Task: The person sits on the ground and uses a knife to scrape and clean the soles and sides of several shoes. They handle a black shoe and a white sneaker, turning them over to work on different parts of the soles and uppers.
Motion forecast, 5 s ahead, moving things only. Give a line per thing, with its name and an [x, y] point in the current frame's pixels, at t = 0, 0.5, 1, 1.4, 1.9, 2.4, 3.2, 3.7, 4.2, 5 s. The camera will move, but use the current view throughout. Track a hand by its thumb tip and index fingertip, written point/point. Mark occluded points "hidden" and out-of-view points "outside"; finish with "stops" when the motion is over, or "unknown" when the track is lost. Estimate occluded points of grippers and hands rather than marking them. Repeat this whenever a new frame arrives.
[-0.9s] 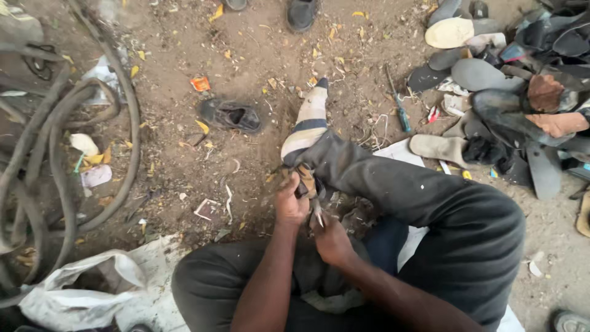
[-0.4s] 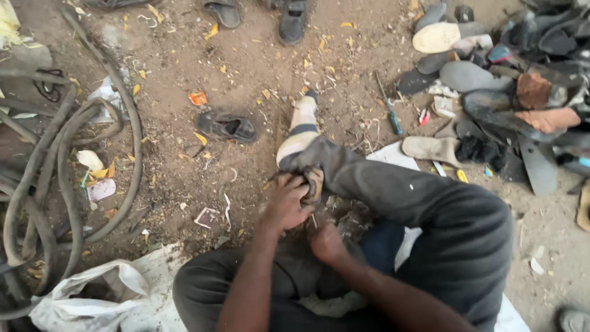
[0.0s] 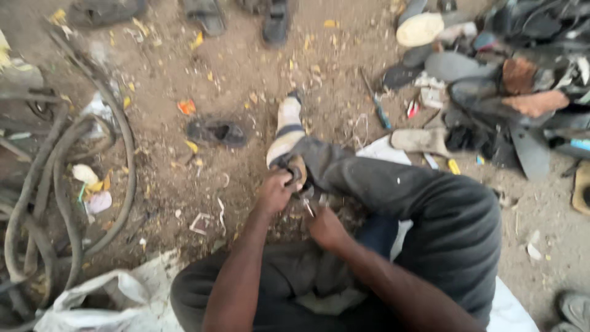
knife: [309, 208] [298, 204] [307, 193] [296, 195] [304, 194] [297, 192] [309, 236] [316, 227] [312, 219] [316, 221]
dark shoe with tan sole: [295, 173] [291, 172] [283, 173] [277, 179] [277, 172] [275, 175] [284, 188] [295, 194] [292, 192] [281, 188]
left hand: [301, 186]/[296, 179] [301, 177]/[294, 174] [295, 173]/[286, 178] [278, 175]/[278, 173] [293, 170]/[283, 176] [284, 186]/[278, 188] [284, 196]/[286, 189] [294, 200]/[293, 192] [291, 192]/[289, 185] [304, 215]/[309, 205]
right hand: [304, 218]/[306, 216] [289, 211]/[293, 207] [301, 196]/[303, 187] [296, 210]/[296, 201] [297, 195]/[296, 184] [299, 206]/[299, 199] [304, 239]/[302, 228] [312, 234]/[313, 230] [311, 224]/[308, 225] [309, 225]/[311, 226]

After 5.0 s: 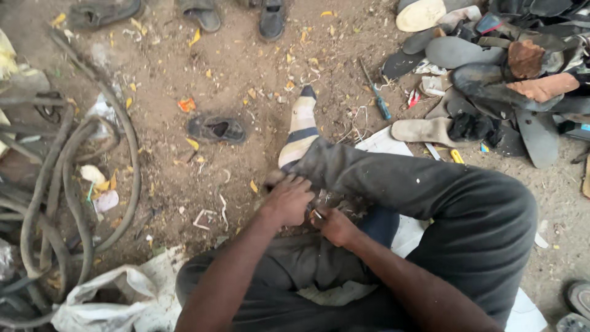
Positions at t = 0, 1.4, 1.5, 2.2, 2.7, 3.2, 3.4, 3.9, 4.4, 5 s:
knife: [318, 214] [292, 243] [293, 235] hidden hidden hidden [319, 237] [325, 235] [296, 231] [306, 221]
dark shoe with tan sole: [281, 183] [266, 215] [269, 217] [282, 184] [289, 202] [266, 240] [275, 156] [519, 39] hidden hidden
dusty black shoe: [217, 129] [217, 129] [217, 129] [217, 129] [217, 129] [217, 129] [217, 129] [217, 129] [217, 129] [248, 156]
left hand: [305, 208]/[310, 198] [269, 196]/[267, 193] [264, 194]/[260, 194] [289, 188]/[287, 189] [292, 198]/[285, 198] [249, 232]/[254, 237] [317, 175]/[304, 163] [290, 187]/[284, 188] [217, 202]/[205, 195] [264, 174]/[250, 162]
right hand: [311, 218]/[313, 220] [290, 245]/[295, 241] [296, 259]/[304, 261] [299, 192]/[301, 193] [302, 204]/[301, 199] [329, 254]/[327, 246] [330, 248]/[324, 235] [337, 246]/[327, 234] [318, 245]/[311, 232] [321, 234]/[321, 229]

